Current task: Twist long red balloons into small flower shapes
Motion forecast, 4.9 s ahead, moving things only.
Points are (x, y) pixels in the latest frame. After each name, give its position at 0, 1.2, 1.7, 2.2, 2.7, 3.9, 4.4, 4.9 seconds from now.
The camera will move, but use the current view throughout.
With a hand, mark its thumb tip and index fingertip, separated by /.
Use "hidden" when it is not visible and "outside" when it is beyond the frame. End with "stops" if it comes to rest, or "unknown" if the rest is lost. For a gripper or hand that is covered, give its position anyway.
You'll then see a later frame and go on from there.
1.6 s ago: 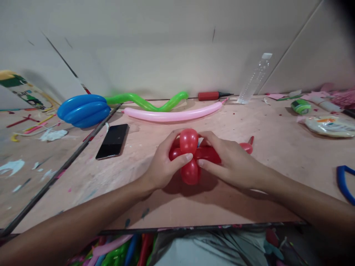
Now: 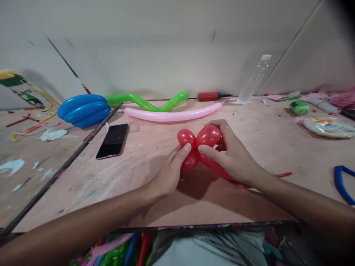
long red twisting balloon: (200, 149) (162, 145) (154, 150) (154, 153) (147, 145) (146, 155) stops
left hand: (189, 144)/(195, 147) (195, 160)/(210, 138) (183, 157)/(185, 159) (184, 162)/(184, 164) (180, 157)/(178, 152) (179, 163)/(180, 166) stops
right hand: (199, 146)/(205, 132) (198, 164)/(198, 162) (192, 165)/(196, 164) (198, 163)/(201, 169) (193, 160)/(197, 156) (197, 166)/(198, 167) (201, 164)/(197, 164) (201, 164)/(199, 168)

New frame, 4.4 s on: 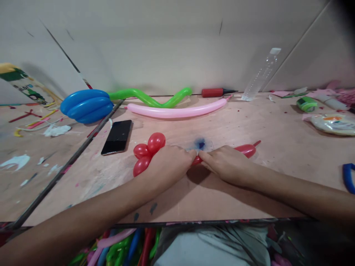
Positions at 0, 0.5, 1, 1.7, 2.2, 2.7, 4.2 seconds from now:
long red twisting balloon: (151, 151) (151, 152) (153, 149) (152, 148) (147, 146) (148, 147) (205, 149)
left hand: (186, 160)/(185, 162) (185, 161)/(187, 164) (187, 157)/(187, 159) (188, 160)/(185, 155) (184, 155)/(181, 150) (185, 160)/(183, 151) (199, 158)/(194, 143)
right hand: (206, 161)/(202, 161) (207, 161)/(204, 164) (199, 162)/(200, 162) (202, 160)/(207, 159) (208, 156)/(215, 155) (199, 166)/(199, 145) (215, 152)/(210, 150)

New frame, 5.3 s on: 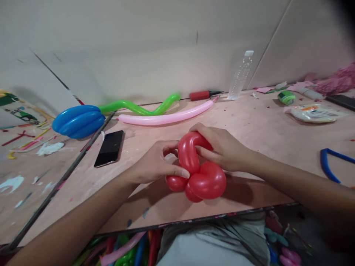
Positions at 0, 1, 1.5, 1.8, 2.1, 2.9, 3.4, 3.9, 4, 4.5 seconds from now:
long red twisting balloon: (196, 170) (191, 162) (171, 205) (179, 200) (176, 176) (179, 144) stops
left hand: (192, 176)/(196, 152) (188, 153)/(191, 145) unknown
right hand: (196, 149)/(191, 139) (195, 151)/(185, 129) (188, 186)/(164, 155) (184, 196)/(166, 168) (190, 172)/(178, 155) (198, 149)/(185, 132) (195, 155)/(190, 143) (197, 153)/(181, 140) (194, 155)/(183, 140) (192, 160)/(192, 157)

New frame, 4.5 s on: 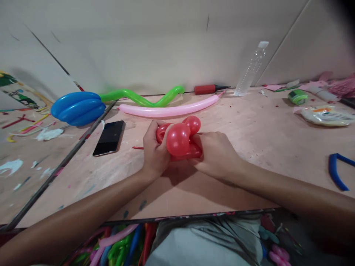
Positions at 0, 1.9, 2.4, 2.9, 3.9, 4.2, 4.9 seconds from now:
long red twisting balloon: (181, 139) (184, 142) (203, 116) (207, 116) (189, 144) (191, 141) (192, 149)
left hand: (175, 131)/(169, 134) (177, 134)/(172, 130) (195, 147)/(185, 144) (195, 155)/(187, 153) (202, 172)/(198, 119) (200, 159)/(195, 117) (203, 163)/(191, 133)
right hand: (193, 156)/(193, 152) (186, 168)/(170, 140) (190, 136)/(197, 128) (195, 130)/(198, 125) (203, 153)/(195, 140) (205, 145)/(198, 133) (204, 150)/(189, 137)

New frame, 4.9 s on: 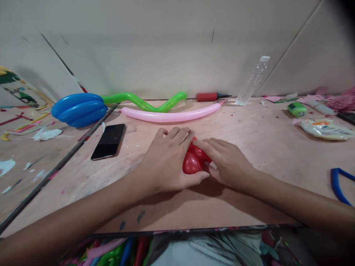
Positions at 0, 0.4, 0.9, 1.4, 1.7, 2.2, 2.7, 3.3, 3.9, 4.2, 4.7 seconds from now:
long red twisting balloon: (194, 157) (193, 160) (187, 156) (195, 151) (185, 156) (185, 156) (189, 155) (187, 158) (186, 157) (183, 153) (172, 140)
left hand: (206, 173)/(194, 140) (207, 189)/(198, 136) (190, 156)/(184, 131) (191, 169)/(194, 158) (174, 146)/(188, 146) (175, 142)/(181, 130) (196, 168)/(189, 139) (198, 176)/(189, 187) (160, 133)/(191, 156) (173, 126)/(187, 138) (150, 110)/(176, 125)

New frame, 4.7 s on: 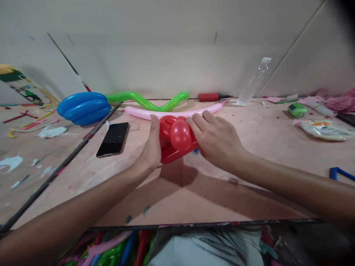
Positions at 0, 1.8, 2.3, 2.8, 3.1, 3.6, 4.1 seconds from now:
long red twisting balloon: (177, 138) (210, 196) (199, 164) (192, 144) (198, 109) (213, 115) (216, 117)
left hand: (157, 109)/(181, 124) (202, 170)/(203, 169) unknown

